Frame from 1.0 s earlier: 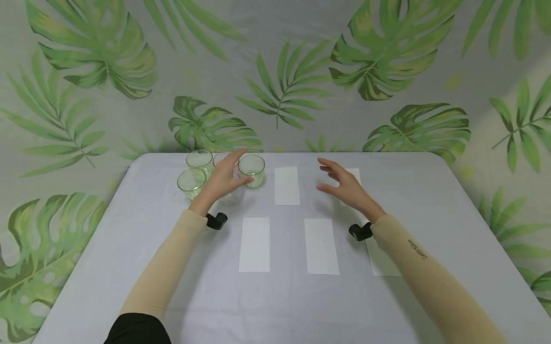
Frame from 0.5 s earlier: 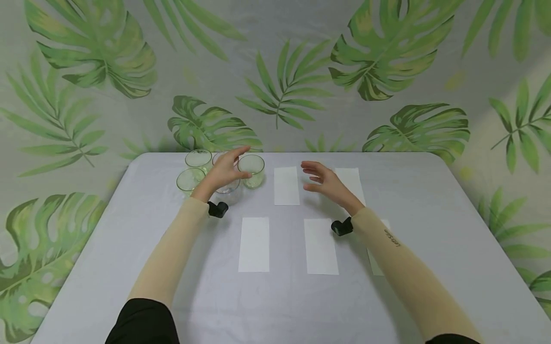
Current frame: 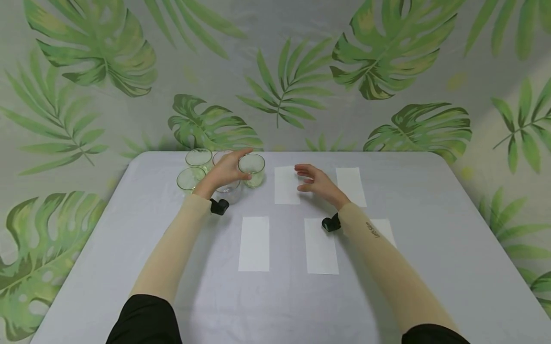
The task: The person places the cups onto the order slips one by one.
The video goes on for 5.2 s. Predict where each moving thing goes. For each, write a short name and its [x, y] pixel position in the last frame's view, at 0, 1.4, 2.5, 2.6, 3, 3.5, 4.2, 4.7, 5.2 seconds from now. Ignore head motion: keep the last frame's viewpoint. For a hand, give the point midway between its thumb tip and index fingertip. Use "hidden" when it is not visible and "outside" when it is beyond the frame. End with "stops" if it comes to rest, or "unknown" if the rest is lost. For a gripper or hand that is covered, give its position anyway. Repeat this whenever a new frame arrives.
green glass cup: [252, 170] [254, 170] [278, 172] [280, 173] [285, 175] stops
left hand: [257, 163] [258, 164] [282, 166] [283, 167] [287, 169] [291, 170] [292, 169] [280, 164] [263, 168]
right hand: [300, 177] [297, 184] [298, 184] [298, 184] [299, 184] [300, 184] [299, 183] [302, 182] [317, 177]

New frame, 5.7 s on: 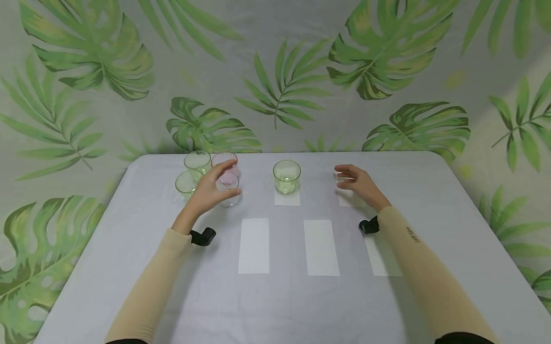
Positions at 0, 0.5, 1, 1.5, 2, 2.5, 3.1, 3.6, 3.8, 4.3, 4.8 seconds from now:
clear glass cup: [227, 189] [227, 189] [227, 189] [226, 189] [238, 192] [261, 195] [302, 196] [325, 189] [331, 185] [342, 179] [350, 177]
left hand: [243, 176] [232, 181] [230, 182] [231, 184] [244, 185] [266, 188] [306, 192] [330, 182] [337, 177] [347, 170] [355, 167]
right hand: [339, 176] [355, 178] [359, 181] stops

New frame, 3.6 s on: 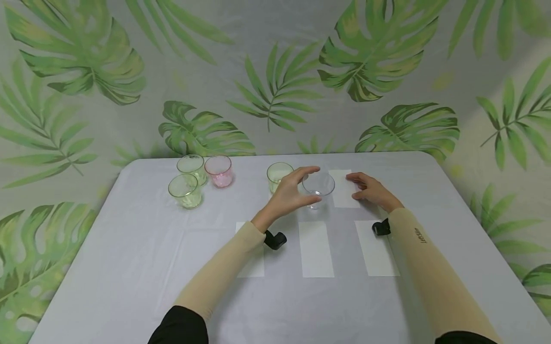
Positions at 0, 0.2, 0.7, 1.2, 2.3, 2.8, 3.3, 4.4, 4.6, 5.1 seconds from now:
clear glass cup: [318, 190] [324, 186] [334, 180] [343, 178] [352, 180] stops
left hand: [323, 183] [330, 178] [340, 171] [348, 168] [358, 169] [355, 172] [355, 172] [323, 182] [307, 181] [259, 184]
right hand: [352, 185] [352, 185] [352, 185] [353, 185] [352, 185] [351, 185] [352, 185] [356, 186] [361, 187] [370, 190]

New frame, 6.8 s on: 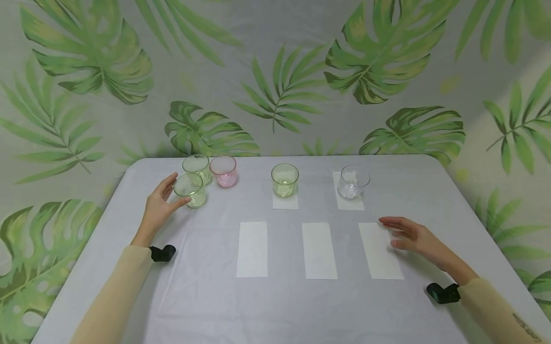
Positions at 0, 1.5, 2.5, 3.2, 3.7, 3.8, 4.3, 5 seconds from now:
green glass cup: [190, 190] [194, 193] [248, 194] [298, 200] [323, 210] [329, 212] [356, 221] [385, 234]
left hand: [188, 186] [194, 187] [249, 189] [298, 196] [324, 205] [329, 207] [357, 216] [386, 229]
right hand: [387, 229] [384, 244] stops

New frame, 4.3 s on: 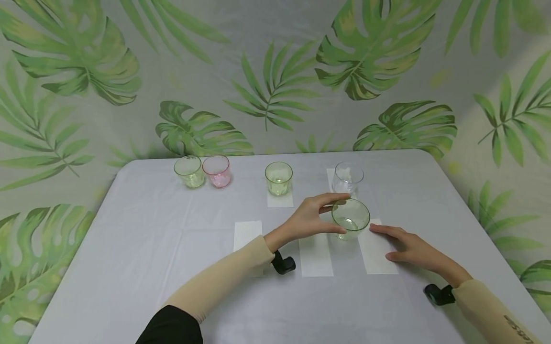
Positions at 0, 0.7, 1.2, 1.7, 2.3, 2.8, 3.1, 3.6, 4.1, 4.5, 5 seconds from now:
green glass cup: [350, 219] [378, 231] [386, 237] stops
left hand: [350, 213] [379, 225] [387, 231] [386, 232] [385, 232] [383, 229] [366, 219] [322, 203] [267, 191] [231, 177] [218, 168]
right hand: [378, 241] [381, 239] [381, 240] [380, 239] [381, 239] [384, 236] [388, 235] [390, 229] [377, 224] [363, 221] [341, 225]

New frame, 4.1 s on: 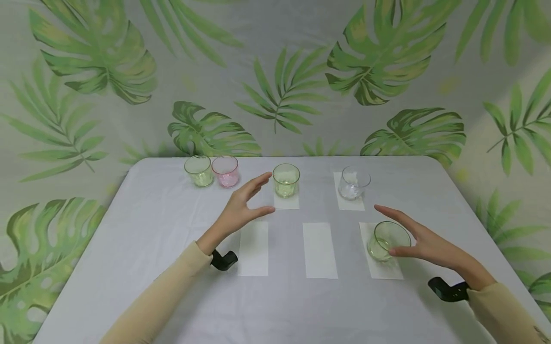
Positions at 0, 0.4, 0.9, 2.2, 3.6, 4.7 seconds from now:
pink glass cup: [226, 172] [226, 172] [226, 172] [227, 171] [229, 176] [246, 190]
left hand: [275, 191] [240, 176] [227, 168] [232, 162] [235, 171] [251, 185]
right hand: [384, 227] [369, 224] [348, 227] [329, 242] [329, 246] [328, 247]

